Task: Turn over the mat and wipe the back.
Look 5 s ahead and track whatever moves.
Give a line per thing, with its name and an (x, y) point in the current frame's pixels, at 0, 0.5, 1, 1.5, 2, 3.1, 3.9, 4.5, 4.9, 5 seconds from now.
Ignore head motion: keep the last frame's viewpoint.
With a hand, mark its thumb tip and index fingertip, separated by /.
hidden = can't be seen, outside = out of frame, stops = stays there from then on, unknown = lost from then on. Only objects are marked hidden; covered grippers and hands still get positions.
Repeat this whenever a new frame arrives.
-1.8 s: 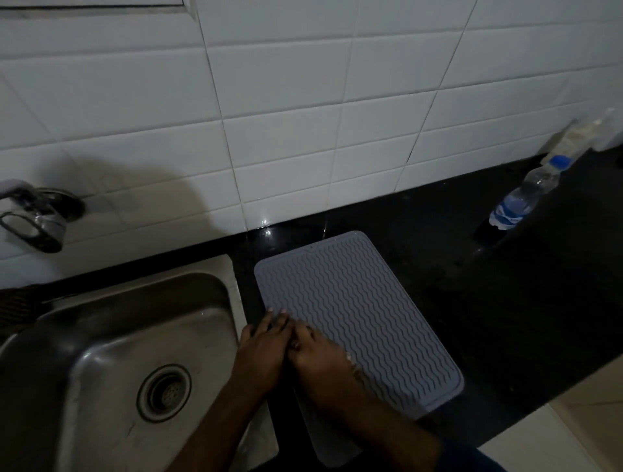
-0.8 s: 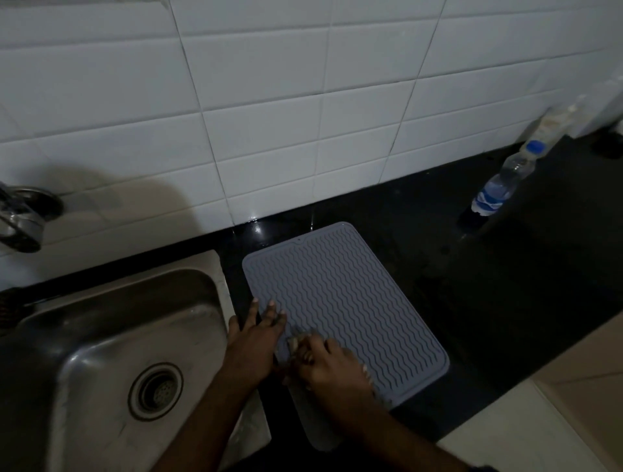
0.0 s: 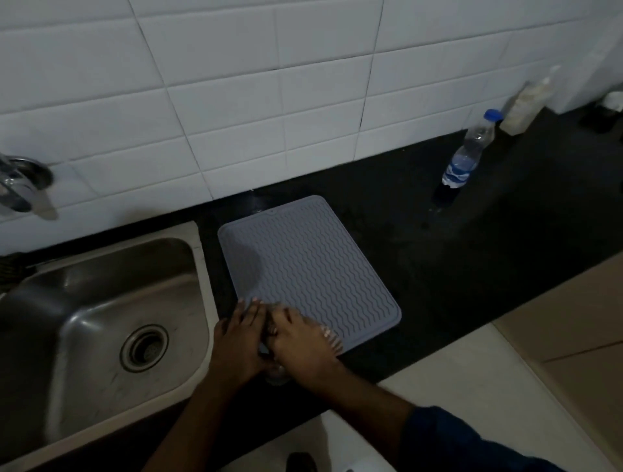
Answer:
red and white checked rag: (313, 336) (385, 276) (358, 313) (310, 368) (360, 296) (278, 368) (245, 246) (246, 207) (251, 210) (267, 205)
left hand: (290, 362)/(267, 301) (292, 366)/(262, 303) (290, 379)/(263, 314) (287, 381)/(264, 316) (283, 359)/(260, 324) (328, 388)/(301, 372) (327, 352)/(301, 351) (301, 285)/(281, 288) (297, 229)/(241, 221) (298, 228)/(241, 220)
right hand: (273, 360)/(271, 328) (360, 290)/(356, 272) (338, 330)/(341, 309) (299, 387)/(284, 366) (348, 316)/(348, 303) (284, 366)/(272, 380) (241, 260)/(231, 264) (244, 219)/(238, 217) (245, 213)/(243, 208) (254, 210)/(252, 204)

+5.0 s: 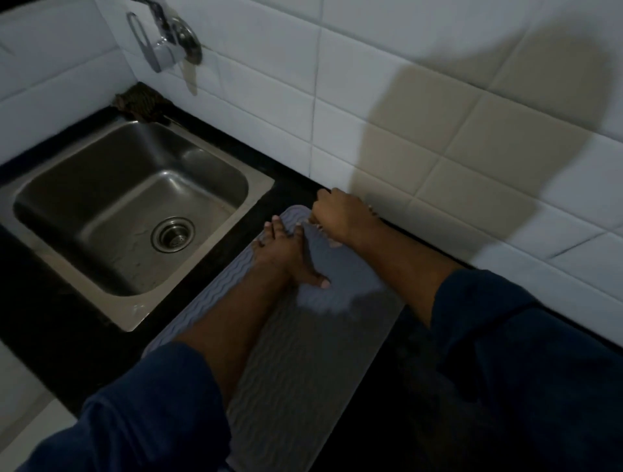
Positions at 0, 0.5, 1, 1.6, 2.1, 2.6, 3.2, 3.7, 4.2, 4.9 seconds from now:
red and white checked rag: (336, 228) (399, 279) (424, 393) outside outside outside (166, 402) outside (198, 442) (234, 449)
left hand: (330, 281)/(297, 217) (328, 282)/(294, 222) (355, 325)/(367, 291) (367, 347)/(367, 285) (361, 347)/(359, 285) (255, 434)/(305, 396) (272, 398)/(313, 400) (262, 383)/(314, 398) (273, 362)/(309, 323) (209, 360)/(224, 313)
right hand: (318, 221)/(324, 213) (388, 278)/(393, 266) (382, 349)/(382, 346) (294, 454)/(318, 442) outside outside (105, 394)/(124, 398) outside/(212, 426) (172, 442)/(193, 402) (215, 438)/(252, 402)

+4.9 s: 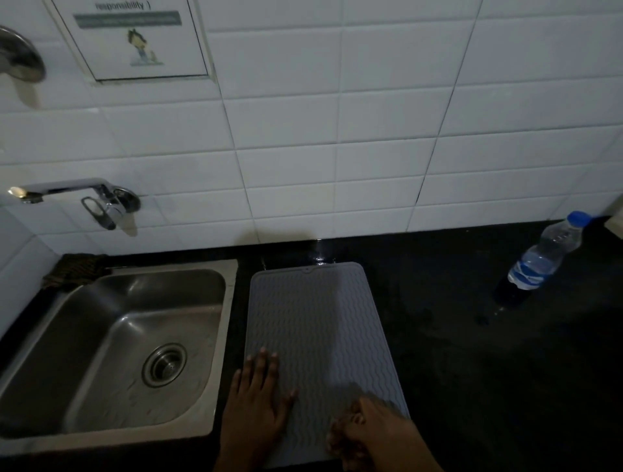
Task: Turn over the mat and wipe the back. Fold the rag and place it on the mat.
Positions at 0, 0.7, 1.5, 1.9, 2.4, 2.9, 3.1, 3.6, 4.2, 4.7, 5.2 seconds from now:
red and white checked rag: (350, 433) (334, 357) (279, 285) (268, 272) (209, 278) (228, 292) (240, 290) (212, 279) (179, 291) (208, 292) (226, 279)
left hand: (291, 390)/(274, 361) (314, 334)/(316, 329) (241, 253)/(251, 253) (264, 242)/(270, 243) (193, 249)/(195, 256) (223, 263)/(220, 253) (227, 258)/(230, 251) (170, 232)/(201, 239) (157, 222)/(182, 245) (205, 227)/(208, 238) (204, 227)/(219, 228)
right hand: (334, 434)/(337, 399) (328, 354)/(325, 354) (292, 251)/(302, 265) (272, 256)/(266, 247) (218, 278)/(209, 260) (225, 244)/(226, 262) (242, 236)/(231, 249) (211, 322)/(202, 286) (177, 257)/(177, 252) (223, 204)/(224, 193) (216, 238)/(218, 250)

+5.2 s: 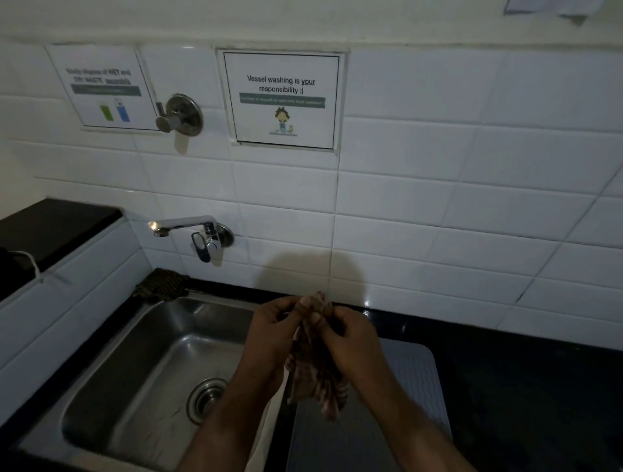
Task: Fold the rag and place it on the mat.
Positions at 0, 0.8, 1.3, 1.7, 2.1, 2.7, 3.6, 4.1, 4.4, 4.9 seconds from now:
red and white checked rag: (315, 360) (291, 346) (306, 319) (317, 294) (316, 312) (337, 285) (326, 291) (332, 342) (353, 343) (343, 353)
left hand: (304, 299)/(318, 302) (230, 278)/(236, 298) (214, 256)/(209, 266) (244, 246)/(229, 256) (231, 248)/(214, 252) (169, 269)/(169, 277) (151, 237)/(164, 239) (241, 249)/(249, 259) (343, 259)/(358, 259) (332, 254)/(335, 255)
right hand: (313, 311)/(310, 323) (352, 261)/(349, 280) (380, 257)/(381, 262) (407, 251)/(409, 260) (453, 258)/(443, 252) (537, 227)/(542, 225) (490, 221)/(479, 229) (453, 226)/(448, 250) (356, 252)/(348, 260) (352, 280)/(342, 257)

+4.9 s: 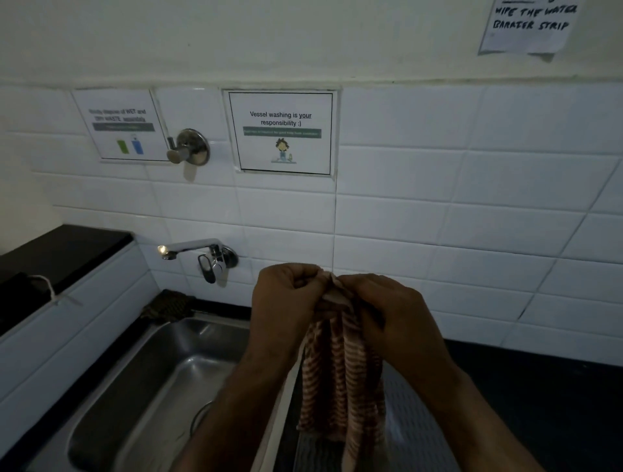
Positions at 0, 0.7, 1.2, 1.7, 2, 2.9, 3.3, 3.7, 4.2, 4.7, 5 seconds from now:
red and white checked rag: (339, 370) (343, 351) (384, 332) (369, 307) (367, 443) (353, 427) (367, 417) (348, 369) (360, 348) (362, 358) (326, 366)
left hand: (327, 274)/(330, 275) (351, 284)/(345, 282) (311, 326)/(303, 335) (287, 346)/(295, 330) outside/(297, 463) outside (298, 371)/(298, 378) (312, 332)/(314, 336) (339, 314)/(334, 283) (359, 386)/(352, 340) (314, 330)/(320, 332)
right hand: (346, 299)/(336, 276) (365, 237)/(359, 262) (437, 205)/(420, 219) (456, 283)/(435, 292) (467, 426)/(464, 456) outside (427, 386)/(422, 389) (392, 341)/(390, 356) (355, 314)/(344, 302) (367, 320)/(354, 308) (358, 334)/(346, 328)

